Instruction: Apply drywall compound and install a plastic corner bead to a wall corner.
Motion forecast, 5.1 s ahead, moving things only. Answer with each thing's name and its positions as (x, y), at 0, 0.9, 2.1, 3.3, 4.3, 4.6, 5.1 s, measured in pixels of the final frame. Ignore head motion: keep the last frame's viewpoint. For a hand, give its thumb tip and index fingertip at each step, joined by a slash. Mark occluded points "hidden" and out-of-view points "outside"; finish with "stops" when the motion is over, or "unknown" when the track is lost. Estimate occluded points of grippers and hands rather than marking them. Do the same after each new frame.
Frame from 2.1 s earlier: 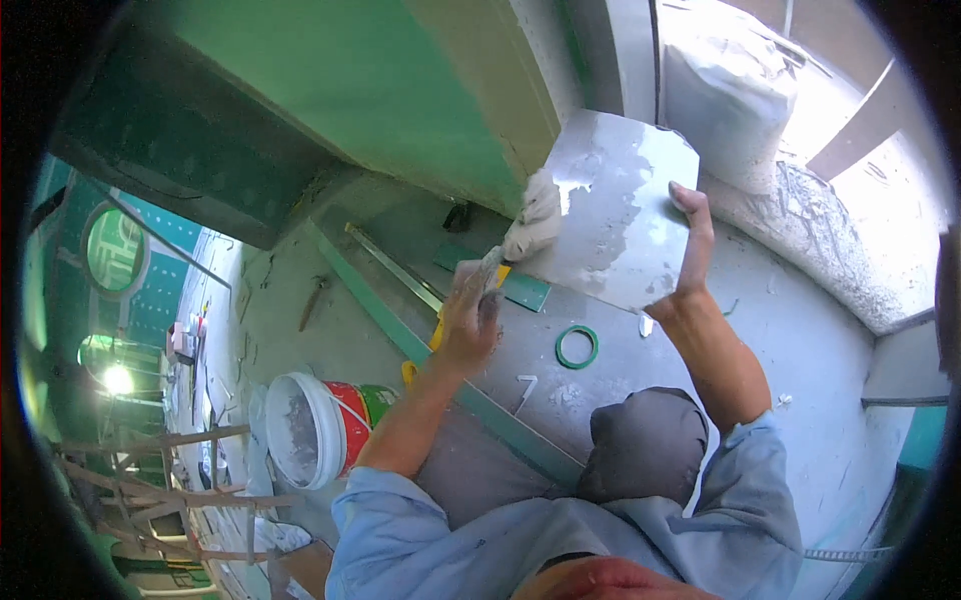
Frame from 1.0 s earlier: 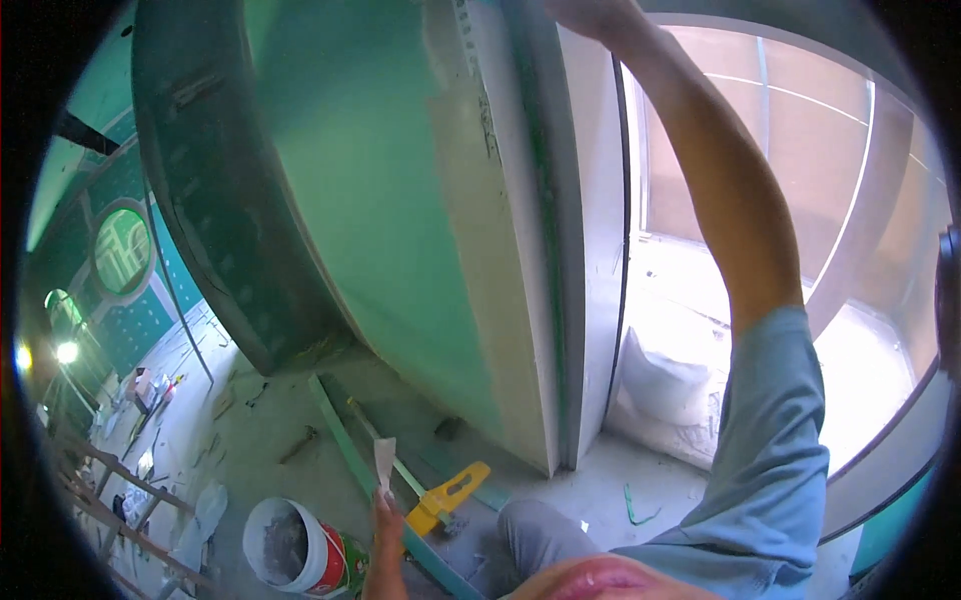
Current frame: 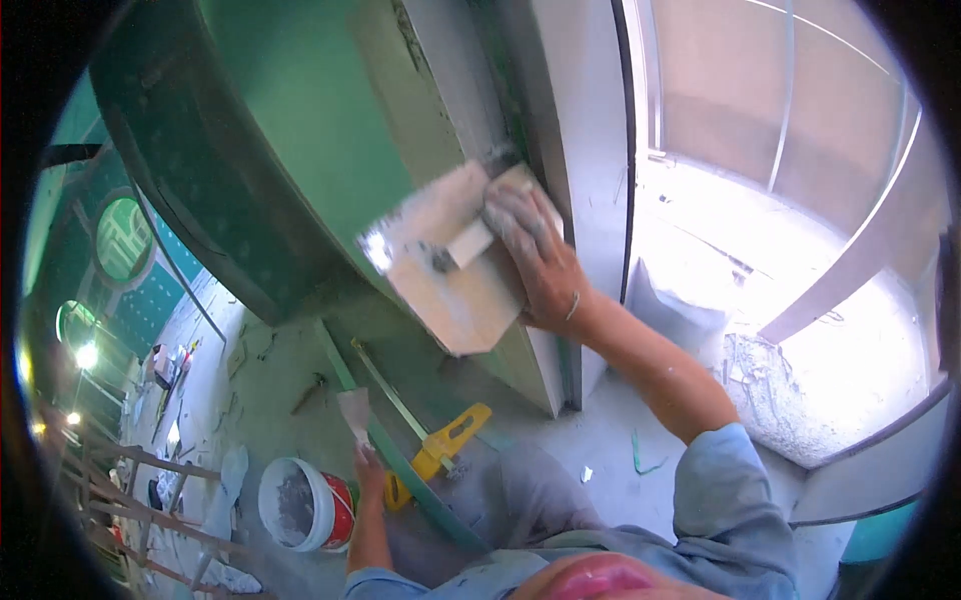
metal plastering trowel with wooden back: (458, 252) (652, 332) (603, 384) (505, 353) (650, 332) (649, 343) (602, 447)
putty knife: (357, 420) (439, 406) (518, 419) (400, 435) (499, 419) (527, 417) (347, 438)
left hand: (367, 447)/(361, 442) (433, 446)/(442, 448) (504, 453)/(503, 428) (399, 473)/(395, 463) (476, 459)/(488, 463) (504, 454)/(511, 459) (376, 475)/(387, 484)
right hand: (496, 283)/(488, 211) (632, 400)/(628, 364) (659, 357)/(621, 348) (536, 375)/(516, 333) (699, 376)/(663, 354) (655, 407)/(640, 356) (614, 433)/(601, 435)

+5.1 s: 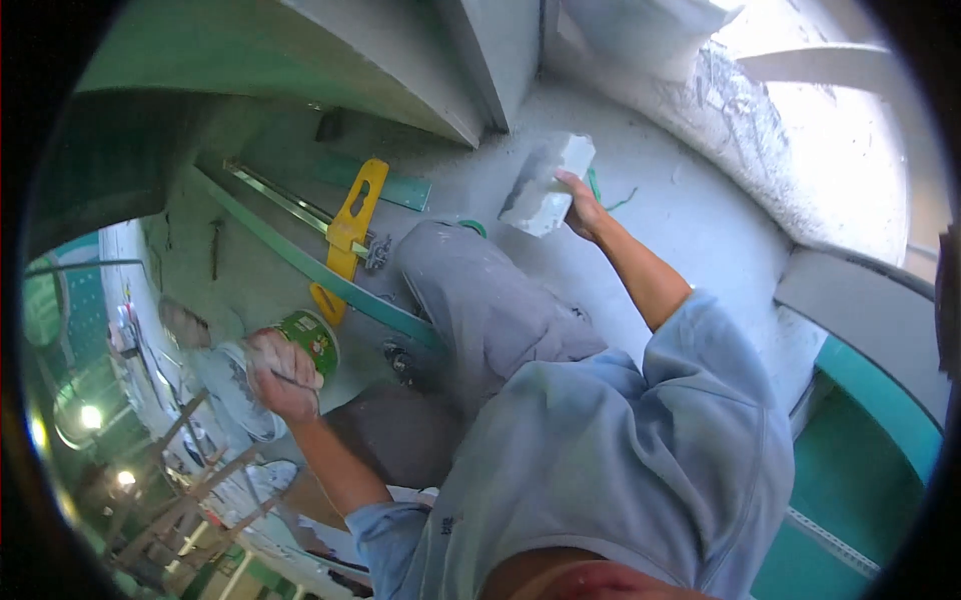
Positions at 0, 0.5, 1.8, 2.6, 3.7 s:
metal plastering trowel with wooden back: (545, 184) (481, 173) (385, 196) hidden (347, 232)
putty knife: (203, 336) (230, 348) (272, 224) (134, 300) (168, 245)
left hand: (253, 356)/(273, 354) (267, 371)/(287, 370) (291, 299)/(301, 251) (168, 327)/(188, 320) (186, 294)/(215, 279)
right hand: (558, 166)/(542, 167) (479, 162)/(473, 170) (527, 351)/(408, 222) unknown

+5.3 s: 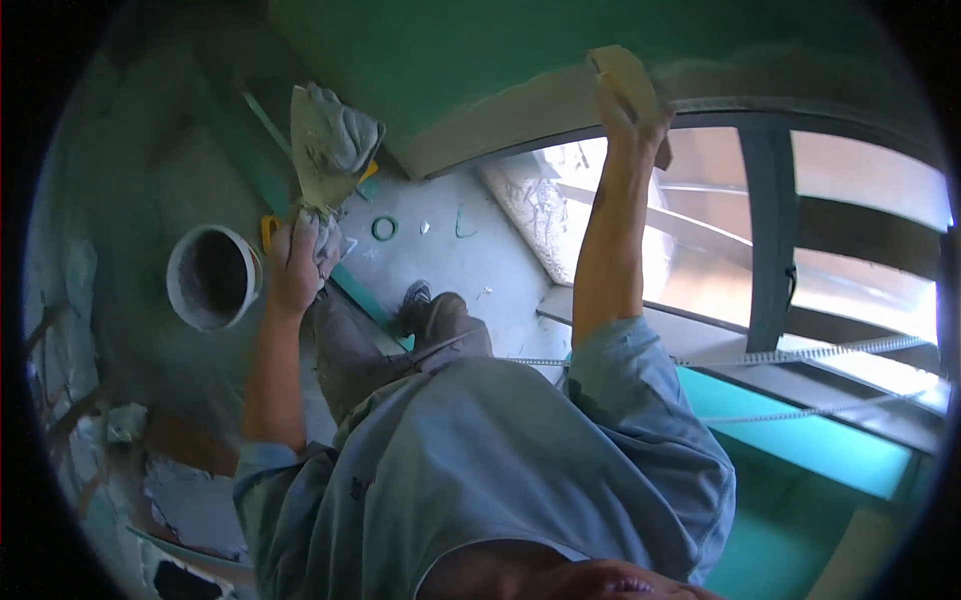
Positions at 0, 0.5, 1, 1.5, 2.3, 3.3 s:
metal plastering trowel with wooden back: (628, 93) (771, 257) (709, 229) (907, 261) (681, 69) (727, 196)
putty knife: (326, 162) (555, 183) (629, 131) (428, 140) (358, 116) (496, 136)
left hand: (307, 210)/(319, 239) (461, 248)/(485, 213) (599, 173)/(593, 146) (394, 182)/(394, 158) (332, 171)/(327, 152) (448, 174)/(443, 194)
right hand: (658, 88)/(644, 66) (710, 340)/(719, 266) (752, 265)/(712, 199) (896, 302)/(901, 241) (650, 88)/(686, 62) (724, 251)/(721, 190)

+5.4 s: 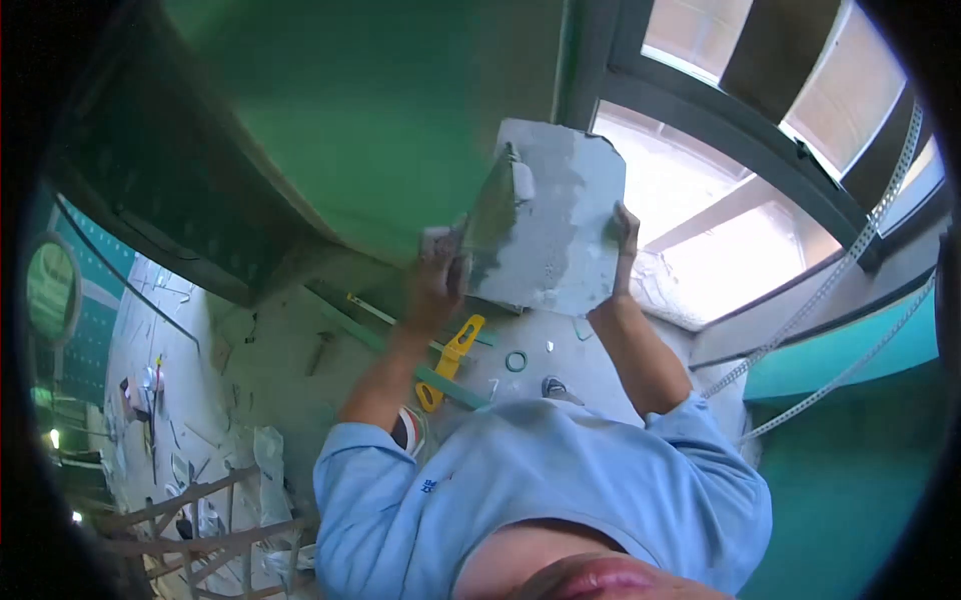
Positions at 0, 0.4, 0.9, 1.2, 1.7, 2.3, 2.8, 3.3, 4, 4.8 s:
metal plastering trowel with wooden back: (551, 219) (707, 46) outside outside (539, 141) (515, 220) (672, 153) (608, 204) outside hidden
putty knife: (486, 217) (393, 237) (414, 290) (413, 262) (389, 290) (369, 326) (541, 246) (443, 244) (406, 250) (411, 260)
left hand: (462, 252)/(460, 223) (391, 282)/(388, 274) (416, 321)/(413, 317) (411, 296)/(410, 290) (394, 324)/(394, 317) (378, 359)/(385, 361) (532, 280)/(537, 298) (466, 287)/(484, 306) (428, 294)/(451, 309) (441, 291)/(456, 300)
right hand: (621, 206)/(592, 200) (802, 68)/(757, 26) unknown

